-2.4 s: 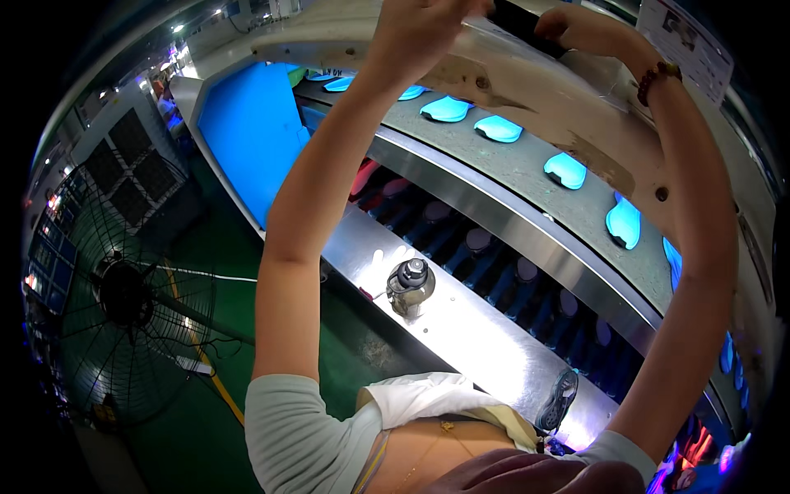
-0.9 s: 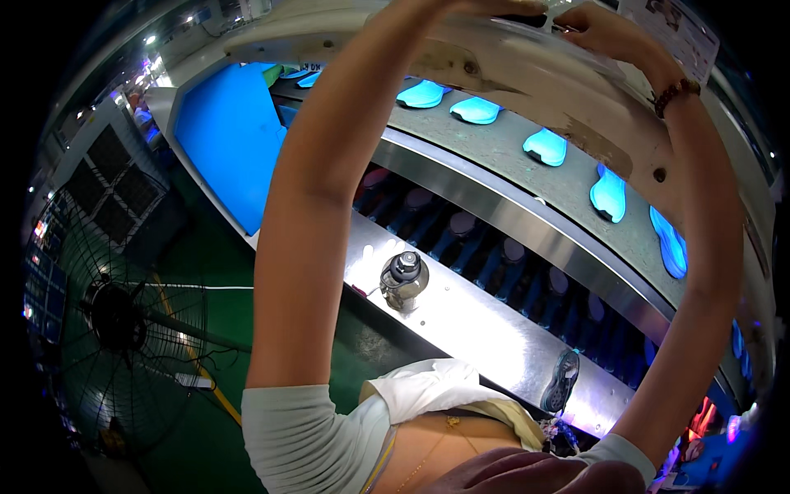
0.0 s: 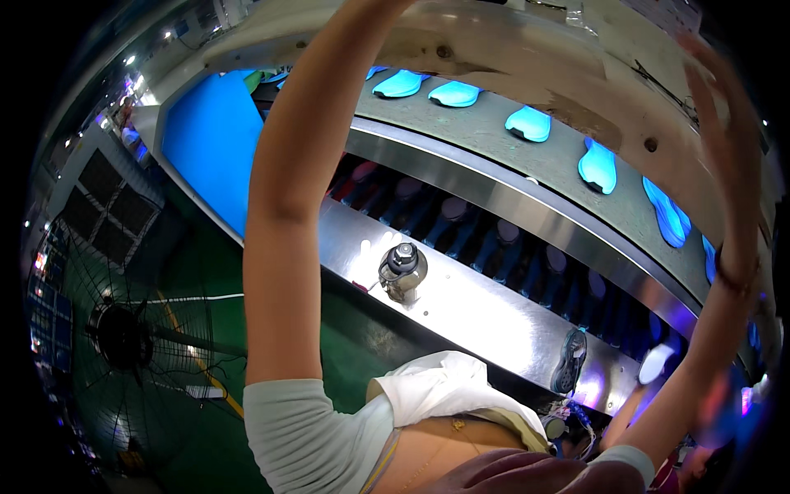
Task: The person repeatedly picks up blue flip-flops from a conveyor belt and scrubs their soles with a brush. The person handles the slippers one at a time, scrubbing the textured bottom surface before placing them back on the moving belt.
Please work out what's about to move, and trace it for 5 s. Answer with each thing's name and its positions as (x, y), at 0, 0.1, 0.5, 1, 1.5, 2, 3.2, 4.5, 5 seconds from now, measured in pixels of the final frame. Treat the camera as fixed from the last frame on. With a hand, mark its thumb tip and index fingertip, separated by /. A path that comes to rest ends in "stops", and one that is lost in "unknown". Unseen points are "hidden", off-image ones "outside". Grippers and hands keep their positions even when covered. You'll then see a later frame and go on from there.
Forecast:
black-handled brush with hose: (571, 374) (571, 374) (571, 374) (571, 374) (571, 374) (567, 384) (602, 388) (641, 334) (635, 320)
blue slipper sole: (664, 212) (664, 212) (664, 212) (664, 212) hidden hidden (667, 213) (606, 332) (594, 343)
left hand: outside outside (636, 57)/(629, 31) (571, 328)/(589, 318) (579, 310)/(588, 303) (538, 325)/(544, 319) (657, 220)/(664, 194) (596, 326)/(602, 340) (567, 310)/(601, 338)
right hand: (685, 73)/(683, 44) (681, 207)/(679, 174) (584, 350)/(580, 344) (557, 383)/(539, 376) (560, 396)/(538, 391) (563, 391)/(558, 385) (584, 378)/(583, 374) (631, 342)/(631, 334) (621, 320)/(621, 314)

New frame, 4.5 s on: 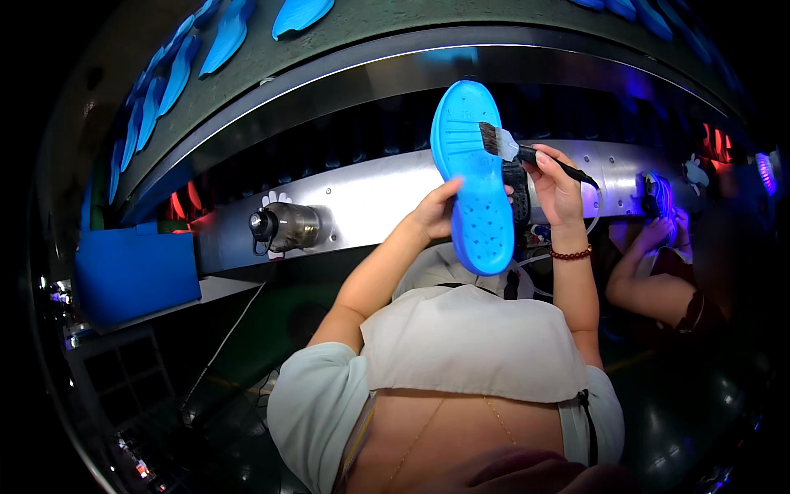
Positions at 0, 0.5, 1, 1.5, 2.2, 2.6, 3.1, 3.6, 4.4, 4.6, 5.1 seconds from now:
black-handled brush with hose: (533, 156) (514, 136) (497, 238) (522, 148) (528, 225) (541, 206) (511, 195) (517, 257) (552, 259) (547, 263) (515, 207)
blue slipper sole: (473, 177) (473, 191) (436, 174) (470, 174) (417, 130) (407, 118) (461, 103) (514, 176) (480, 202) (466, 191) (474, 179)
left hand: (458, 173)/(498, 172) (425, 163)/(497, 169) (388, 152)/(454, 152) (417, 140)/(490, 145) (347, 134)/(447, 102) (329, 130)/(433, 86) (414, 136)/(474, 113) (470, 146)/(494, 158) (432, 159)/(453, 176) (401, 142)/(430, 157) (428, 131)/(498, 138)
right hand: (543, 157)/(537, 145) (509, 134)/(506, 125) (486, 242)/(486, 233) (515, 153)/(513, 138) (503, 231)/(497, 216) (527, 215)/(529, 197) (511, 205)/(506, 187) (519, 261)/(512, 245) (545, 254)/(536, 240) (543, 257)/(539, 240) (513, 205)/(513, 192)

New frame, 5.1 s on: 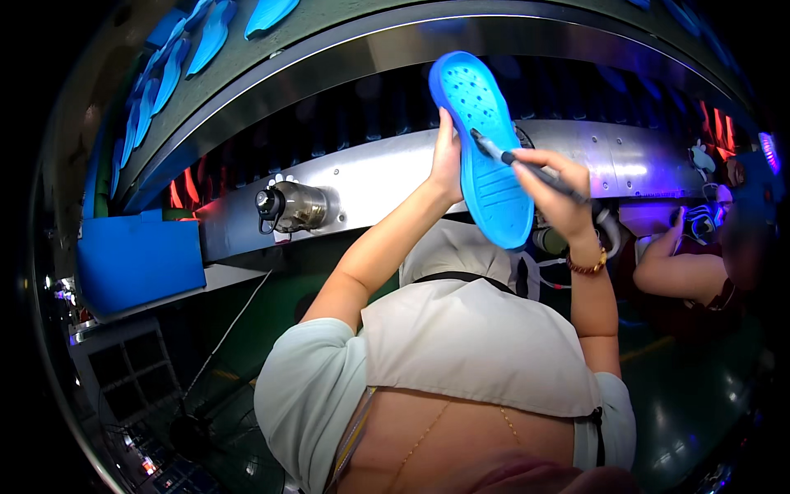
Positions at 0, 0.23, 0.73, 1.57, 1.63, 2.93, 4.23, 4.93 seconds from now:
black-handled brush with hose: (527, 167) (531, 239) (539, 221) (565, 165) (560, 172) (563, 175) (572, 193) (572, 196)
blue slipper sole: (483, 148) (460, 136) (453, 111) (491, 86) (493, 86) (521, 152) outside outside
left hand: (435, 107)/(504, 114) (408, 100)/(482, 94) (387, 75)/(468, 59) (443, 71)/(484, 63) (442, 69)/(482, 62) (492, 128)/(515, 143) outside outside
right hand: (522, 174)/(522, 162) (519, 231)/(516, 218) (530, 222)/(526, 207) (560, 173)/(556, 153) (555, 178)/(550, 158) (565, 178)/(554, 164) (577, 190)/(568, 185) (574, 194)/(567, 189)

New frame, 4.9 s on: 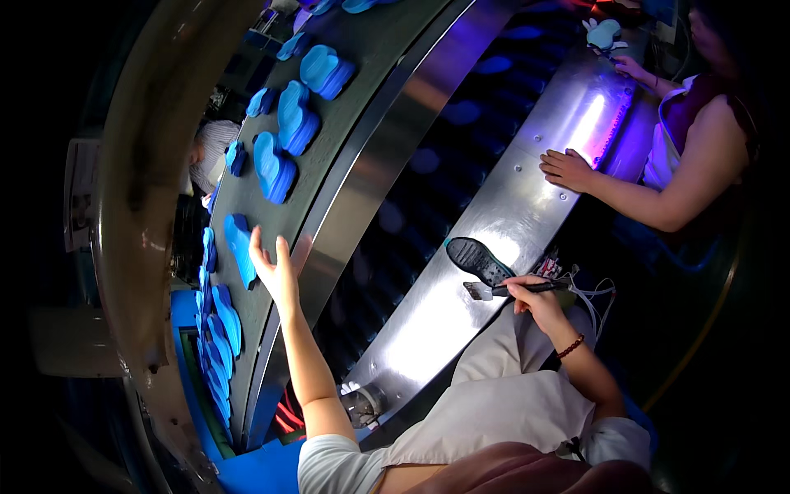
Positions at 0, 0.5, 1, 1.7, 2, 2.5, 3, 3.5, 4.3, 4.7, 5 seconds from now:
black-handled brush with hose: (512, 289) (517, 291) (499, 278) (497, 264) (495, 267) (489, 273) (436, 262) (429, 325) (433, 332) (440, 329) (454, 334)
blue slipper sole: (273, 165) (272, 140) (288, 196) (397, 323) (401, 320) (403, 326) (425, 309) (407, 306) (388, 317) (355, 317) (344, 315)
left hand: (278, 238)/(256, 228) (300, 150)/(294, 123) (279, 238)/(279, 235) (392, 350)/(416, 314) (404, 351)/(421, 311) (390, 349)/(416, 312) (375, 311)/(429, 273) (372, 312)/(407, 279) (346, 332)/(387, 283) (324, 338)/(351, 281) (312, 340)/(337, 282)
right hand: (511, 287)/(505, 286) (514, 288)/(507, 286) (493, 283)/(489, 273) (490, 266)/(488, 259) (488, 269)/(486, 262) (489, 273)/(484, 266) (437, 262)/(430, 254) (425, 327)/(421, 320) (424, 337)/(413, 328) (443, 337)/(428, 329) (456, 341)/(442, 334)

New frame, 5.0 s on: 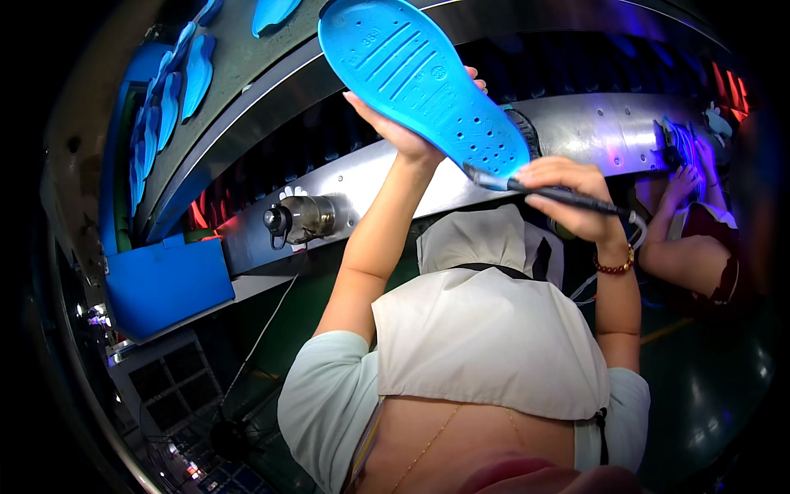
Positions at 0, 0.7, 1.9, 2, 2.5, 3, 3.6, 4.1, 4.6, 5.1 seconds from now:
black-handled brush with hose: (546, 190) (531, 166) (568, 191) (569, 210) (520, 226) (540, 182) (548, 183) (515, 188) (514, 217) (535, 214)
blue slipper sole: (426, 89) (471, 84) (500, 158) (484, 156) (463, 149) (439, 139) (426, 108) (460, 94) (459, 94) (518, 160)
left hand: (342, 101)/(440, 52) (423, 112)/(472, 84) (440, 124)/(468, 143) (410, 110)/(452, 133) (401, 117)/(478, 109) (358, 119)/(440, 80) (318, 89)/(418, 49) (401, 111)/(443, 85) (397, 100)/(441, 83) (478, 136)/(494, 152)
right hand: (540, 198)/(535, 182) (537, 174)/(526, 158) (566, 206)/(557, 189) (568, 223)/(560, 204) (510, 220)/(508, 212) (524, 197)/(516, 180) (553, 192)/(541, 178) (513, 200)/(504, 180) (504, 229)/(494, 215) (532, 227)/(518, 217)

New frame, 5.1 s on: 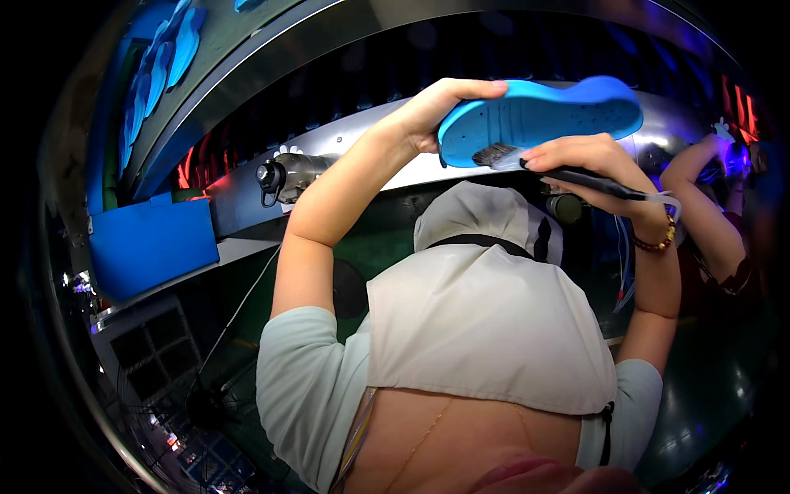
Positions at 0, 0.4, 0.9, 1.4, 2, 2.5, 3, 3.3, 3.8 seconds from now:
black-handled brush with hose: (558, 172) (586, 186) (557, 136) (570, 87) (606, 154) (592, 155) (595, 165) (593, 152) (609, 112)
blue slipper sole: (539, 120) (519, 138) (520, 111) (501, 112) outside outside stops
blue slipper sole: hidden hidden hidden hidden hidden hidden hidden outside (440, 37)
left hand: (506, 86)/(516, 110) (493, 99)/(502, 117) (485, 90)/(501, 100) (477, 108)/(489, 101) (351, 12)/outside outside outside outside (382, 88)/(453, 65)
right hand: (554, 185)/(541, 172) (581, 190)/(566, 178) (543, 138)/(540, 137) (553, 76)/(548, 89) (613, 150)/(599, 143) (605, 155)/(593, 145) (604, 165)/(594, 153) (593, 154)/(592, 143) (614, 114)/(607, 101)

